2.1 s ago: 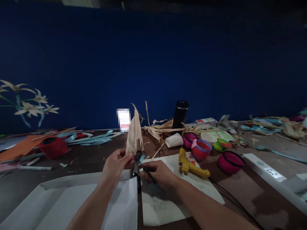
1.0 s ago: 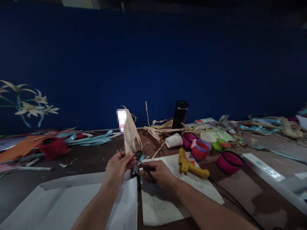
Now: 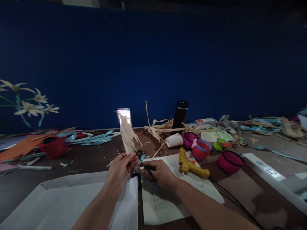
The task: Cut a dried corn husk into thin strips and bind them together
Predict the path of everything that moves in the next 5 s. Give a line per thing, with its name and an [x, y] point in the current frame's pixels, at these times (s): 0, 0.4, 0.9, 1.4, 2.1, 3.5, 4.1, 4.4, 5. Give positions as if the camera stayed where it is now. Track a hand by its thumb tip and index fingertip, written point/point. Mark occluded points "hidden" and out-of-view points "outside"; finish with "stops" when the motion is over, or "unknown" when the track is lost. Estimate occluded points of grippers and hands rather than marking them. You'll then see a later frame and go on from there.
dried corn husk: [128, 137] [128, 137] [124, 139] [124, 139] [126, 140] [127, 144] [127, 146] stops
black-handled scissors: [140, 164] [140, 164] [140, 164] [140, 164] [141, 165] [144, 166] [145, 166] stops
left hand: [133, 154]/[132, 154] [132, 151]/[130, 152] [134, 151]/[132, 154] [134, 151]/[132, 155] [136, 152]/[134, 157] [137, 152]/[135, 156] [138, 152]/[135, 157] [139, 154]/[136, 159] [139, 153]/[137, 159]
right hand: [140, 173]/[137, 170] [139, 172]/[137, 169] [140, 172]/[137, 169] [140, 171]/[138, 170] [141, 170]/[138, 168] [141, 171]/[139, 167] [141, 171]/[139, 168] [142, 171]/[143, 175] [142, 170]/[143, 173]

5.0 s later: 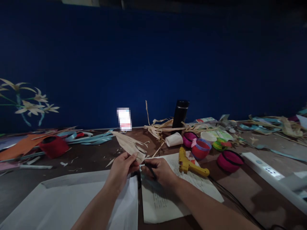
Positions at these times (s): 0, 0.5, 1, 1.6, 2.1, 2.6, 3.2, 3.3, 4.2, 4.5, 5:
dried corn husk: [129, 145] [130, 146] [130, 147] [115, 136] [114, 133] [119, 133] [116, 141] stops
black-handled scissors: [146, 166] [147, 166] [147, 166] [140, 164] stops
left hand: [139, 152]/[137, 158] [139, 155]/[138, 156] [139, 155]/[138, 156] [126, 147]/[125, 149] [125, 147]/[122, 147] [128, 147]/[126, 148] [133, 149]/[130, 152] stops
right hand: [142, 168]/[142, 172] [141, 169]/[141, 172] [141, 168]/[139, 169] [140, 172]/[138, 167] [139, 172]/[137, 170] [139, 173]/[136, 171] [140, 172]/[137, 168] stops

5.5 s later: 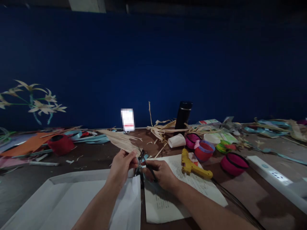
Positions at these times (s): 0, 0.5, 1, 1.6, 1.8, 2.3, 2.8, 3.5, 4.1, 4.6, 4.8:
dried corn husk: [122, 141] [123, 140] [125, 139] [126, 139] [128, 139] [131, 140] [132, 140] [136, 140] [139, 138] [142, 138] [143, 138]

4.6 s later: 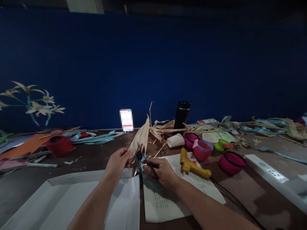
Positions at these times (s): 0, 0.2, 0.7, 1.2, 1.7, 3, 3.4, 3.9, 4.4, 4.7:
dried corn husk: [141, 138] [141, 138] [141, 138] [143, 139] [142, 139] [144, 138] [143, 139] [143, 139] [138, 136] [133, 135]
left hand: [134, 150]/[133, 153] [135, 150]/[133, 153] [134, 150]/[133, 154] [139, 153]/[138, 157] [140, 154]/[138, 157] [137, 153]/[136, 156] [138, 153]/[137, 156] [139, 154]/[137, 156] [137, 153]/[135, 153] [135, 152]/[134, 150]

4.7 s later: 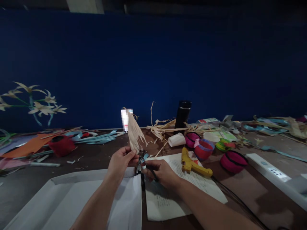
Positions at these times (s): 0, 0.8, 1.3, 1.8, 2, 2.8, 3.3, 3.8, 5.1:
dried corn husk: [134, 134] [133, 134] [132, 134] [132, 135] [130, 135] [131, 138] [134, 139] [133, 139] [131, 142]

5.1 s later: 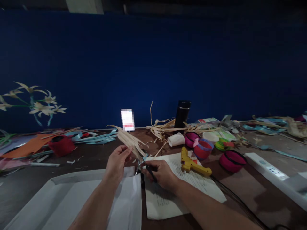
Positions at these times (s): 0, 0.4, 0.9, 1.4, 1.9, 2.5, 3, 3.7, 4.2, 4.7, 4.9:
right hand: [141, 172]/[139, 168] [142, 171]/[140, 168] [142, 171]/[140, 168] [142, 170]/[140, 168] [142, 170]/[140, 168] [143, 170]/[140, 168] [142, 172]/[145, 165] [143, 169]/[148, 165] [143, 170]/[148, 166] [145, 167]/[147, 163] [148, 162]/[150, 159]

